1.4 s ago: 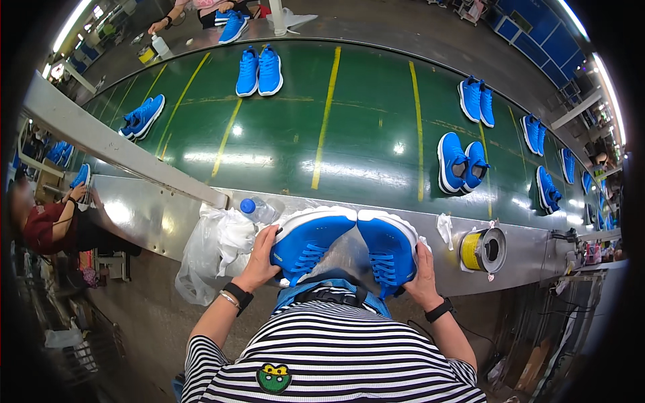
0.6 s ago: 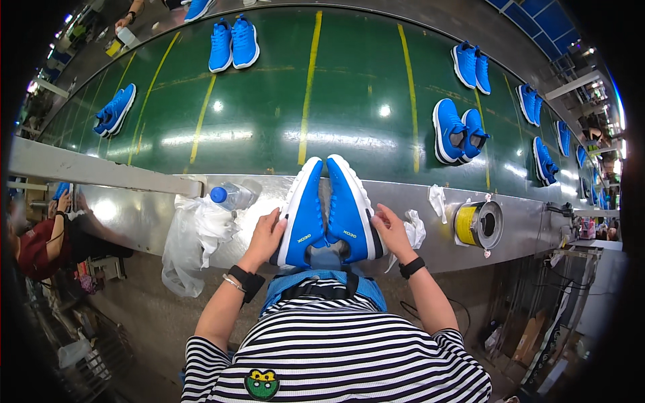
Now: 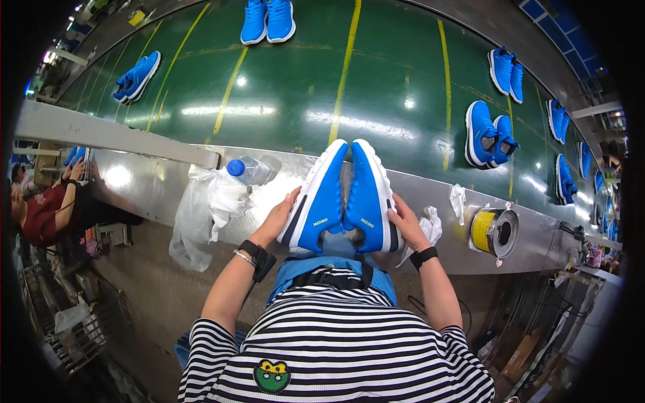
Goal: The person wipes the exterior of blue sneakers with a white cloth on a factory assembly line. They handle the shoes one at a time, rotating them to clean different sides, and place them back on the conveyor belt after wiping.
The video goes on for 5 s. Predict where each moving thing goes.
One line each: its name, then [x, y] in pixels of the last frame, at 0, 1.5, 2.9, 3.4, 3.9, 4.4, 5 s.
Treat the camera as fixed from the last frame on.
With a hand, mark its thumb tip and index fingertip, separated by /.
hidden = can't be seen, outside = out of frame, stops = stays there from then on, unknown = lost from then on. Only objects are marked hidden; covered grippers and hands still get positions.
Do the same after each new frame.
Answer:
blue sneaker with white sole: [316, 199] [313, 162] [322, 175] [312, 184] [318, 172] [420, 95] [436, 120]
blue sneaker with white sole: [370, 197] [381, 170] [364, 180] [372, 192] [373, 184] [453, 108] [488, 135]
left hand: [290, 192]/[300, 189] [292, 157]/[313, 156] [321, 203]/[314, 181] [301, 208]/[307, 198] [300, 189]/[307, 186] [391, 120]/[381, 110] [370, 233]/[380, 215]
right hand: [387, 211]/[390, 192] [408, 170]/[387, 161] [365, 214]/[372, 192] [376, 223]/[373, 212] [371, 221]/[369, 207] [436, 131]/[440, 129] [438, 126]/[432, 121]

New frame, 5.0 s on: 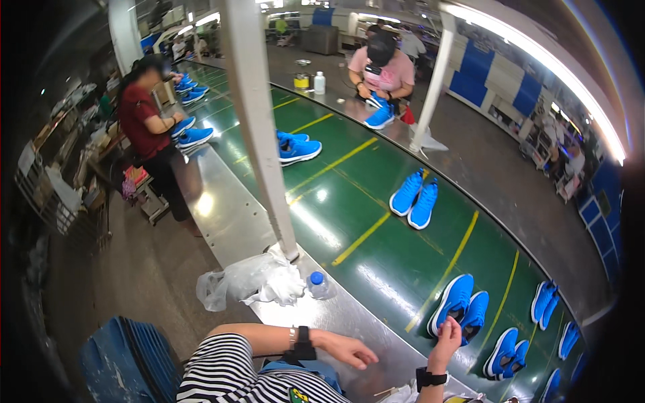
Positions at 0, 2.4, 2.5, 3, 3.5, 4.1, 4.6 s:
blue sneaker with white sole: [290, 138] [203, 273] [235, 301] [354, 333] [345, 331] [354, 335] [352, 330]
blue sneaker with white sole: [297, 151] [232, 306] [277, 336] [375, 350] [373, 361] [379, 360] [379, 361]
left hand: [363, 368]/[376, 362] [195, 291]/[207, 280] [235, 327]/[243, 313] [326, 368]/[341, 353] [323, 337]/[331, 333] [330, 342]/[339, 339] [329, 331]/[335, 329]
right hand: [449, 323]/[447, 318] [347, 284]/[366, 261] [375, 316]/[388, 301] [343, 370]/[368, 364] [365, 375]/[371, 367] [369, 376]/[370, 369] [371, 379]/[375, 371]

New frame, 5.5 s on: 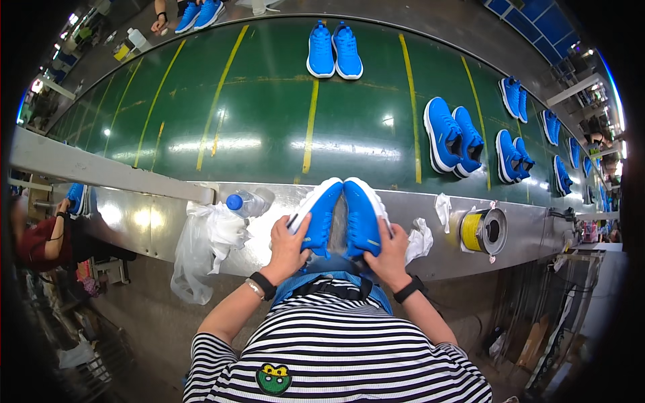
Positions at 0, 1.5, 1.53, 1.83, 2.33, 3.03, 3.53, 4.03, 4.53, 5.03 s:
blue sneaker with white sole: [317, 216] [313, 225] [312, 225] [309, 223] [311, 237] [315, 246] [315, 246] [314, 244] stops
white wiping cloth: [419, 240] [419, 240] [419, 240] [407, 247] [380, 199] [326, 183] [318, 181] stops
left hand: [307, 249]/[310, 215] [297, 223]/[293, 213] [297, 223]/[293, 213] [295, 221]/[290, 210] [303, 226]/[297, 215] [304, 233]/[297, 223] stops
right hand: [369, 254]/[381, 219] [446, 230]/[446, 224] [439, 236]/[439, 230] [418, 228]/[421, 223] [347, 206]/[347, 202] [314, 203]/[311, 202] [312, 206]/[309, 205] [313, 207]/[310, 206] [315, 205]/[315, 203] [321, 184]/[320, 186]

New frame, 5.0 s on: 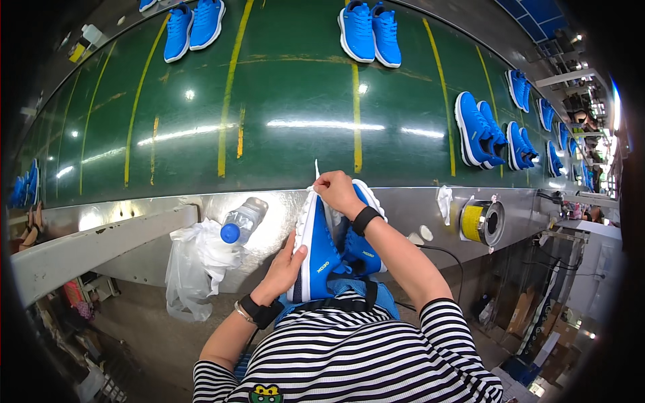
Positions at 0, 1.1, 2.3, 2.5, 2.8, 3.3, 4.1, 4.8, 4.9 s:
blue sneaker with white sole: [313, 247] [314, 228] [308, 232] [308, 232] [308, 232] [304, 231] [309, 198] [315, 211] [313, 208]
blue sneaker with white sole: [365, 237] [365, 237] [368, 228] [369, 228] [368, 230] [363, 230] [368, 204] [358, 211] [354, 210]
white wiping cloth: [319, 179] [462, 229] [351, 183] [376, 194] [404, 207] [411, 207] stops
left hand: [304, 247]/[291, 230] [299, 235]/[283, 216] [376, 249]/[345, 214] [378, 252]/[348, 216] [375, 252]/[346, 217] [279, 239]/[276, 229] [286, 200]/[308, 195] [318, 230]/[313, 215] [326, 236]/[313, 216]
right hand: [318, 185]/[317, 186] [504, 246]/[505, 239] [363, 189]/[361, 188] [375, 212]/[374, 210] [430, 202]/[429, 198] [387, 239]/[387, 220] [393, 192]/[370, 189] [375, 220]/[361, 210] [358, 230]/[358, 209]

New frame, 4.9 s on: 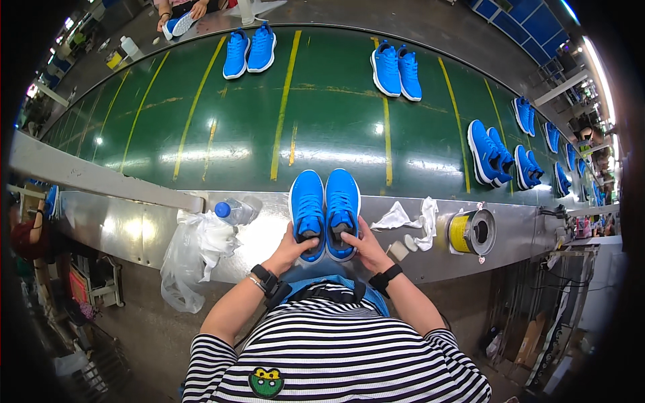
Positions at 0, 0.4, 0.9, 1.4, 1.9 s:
blue sneaker with white sole: [307, 214] [304, 217] [313, 212] [313, 198] [315, 181]
blue sneaker with white sole: [343, 214] [351, 218] [363, 213] [373, 201] [376, 181]
left hand: [315, 237]/[307, 221] [296, 245]/[301, 231] [307, 237]/[311, 223] [311, 219]/[315, 210] [312, 205]/[315, 190]
right hand: [345, 232]/[350, 217] [361, 242]/[355, 231] [367, 239]/[362, 232] [379, 223]/[370, 218] [383, 203]/[374, 196]

